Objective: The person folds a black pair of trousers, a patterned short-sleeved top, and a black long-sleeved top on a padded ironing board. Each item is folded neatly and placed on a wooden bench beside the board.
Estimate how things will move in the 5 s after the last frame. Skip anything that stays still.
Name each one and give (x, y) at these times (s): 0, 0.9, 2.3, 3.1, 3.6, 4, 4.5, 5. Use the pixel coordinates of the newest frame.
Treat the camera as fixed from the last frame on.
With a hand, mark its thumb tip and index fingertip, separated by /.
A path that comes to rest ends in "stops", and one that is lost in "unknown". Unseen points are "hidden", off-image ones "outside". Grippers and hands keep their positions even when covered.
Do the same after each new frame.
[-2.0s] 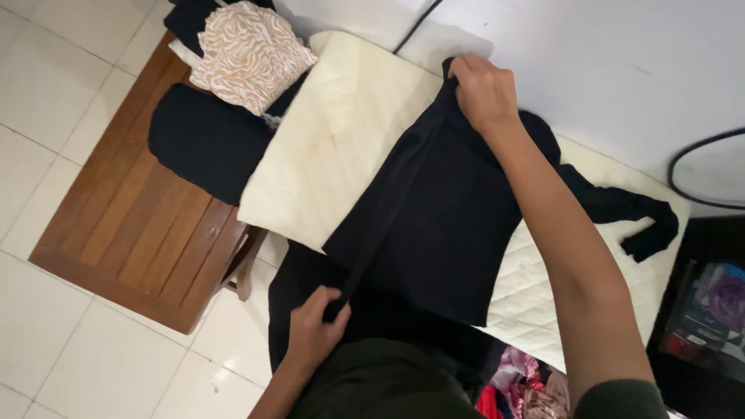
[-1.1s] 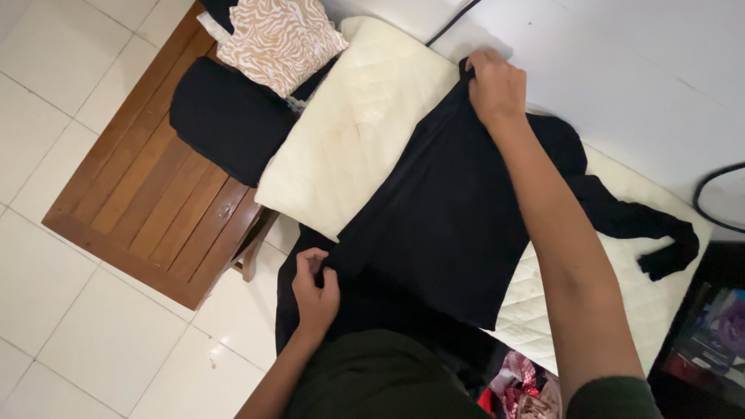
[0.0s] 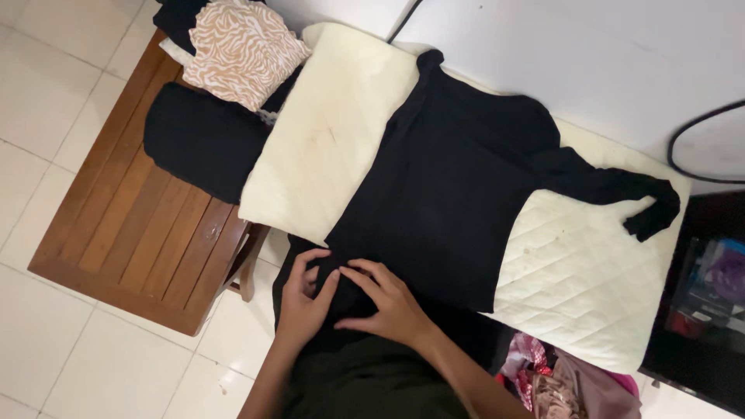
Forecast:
black long-sleeved top: (448, 192) (457, 189) (450, 184) (432, 176) (430, 180) (427, 181) (446, 177) (464, 187)
left hand: (336, 275)/(328, 253) (355, 245)/(358, 232) (404, 75)/(394, 78) (348, 232)/(331, 217) (337, 249)/(328, 243) (336, 242)/(328, 241) (350, 256)/(340, 257) (391, 289)/(388, 286)
right hand: (341, 321)/(346, 268) (409, 262)/(410, 235) (482, 279)/(488, 270) (433, 115)/(431, 99) (411, 64)/(395, 63) (412, 64)/(405, 57) (454, 59)/(444, 48) (496, 91)/(492, 81)

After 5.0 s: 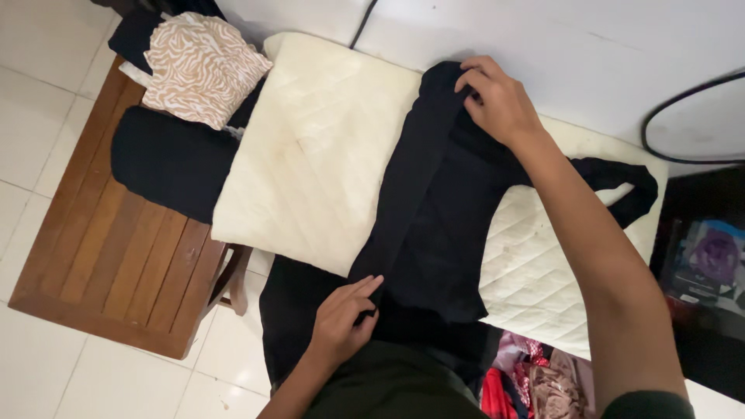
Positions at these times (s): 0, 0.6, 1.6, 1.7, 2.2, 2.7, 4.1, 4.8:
black long-sleeved top: (440, 200) (441, 204) (442, 196) (444, 195) (463, 195) (456, 197) (441, 203) (446, 204)
left hand: (373, 308)/(368, 306) (391, 318)/(393, 310) (494, 319)/(492, 302) (496, 316)/(491, 299) (466, 204)/(477, 221) (447, 220)/(444, 214) (379, 298)/(389, 283) (383, 268)/(383, 256)
right hand: (469, 99)/(463, 90) (480, 122)/(464, 112) (625, 198)/(657, 188) (636, 196)/(655, 185) (487, 263)/(477, 236) (529, 197)/(532, 185) (504, 128)/(509, 120) (516, 134)/(514, 114)

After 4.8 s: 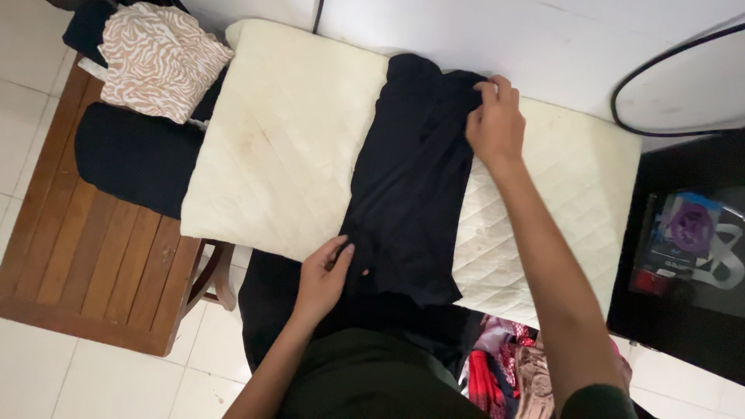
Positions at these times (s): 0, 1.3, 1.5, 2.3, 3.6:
left hand: (352, 251)/(353, 240) (349, 263)/(346, 257) (356, 263)/(353, 255) (352, 255)/(352, 249) (430, 304)/(433, 291)
right hand: (479, 109)/(476, 88) (431, 276)/(446, 257) (434, 262)/(447, 246) (432, 266)/(446, 248) (482, 95)/(485, 85)

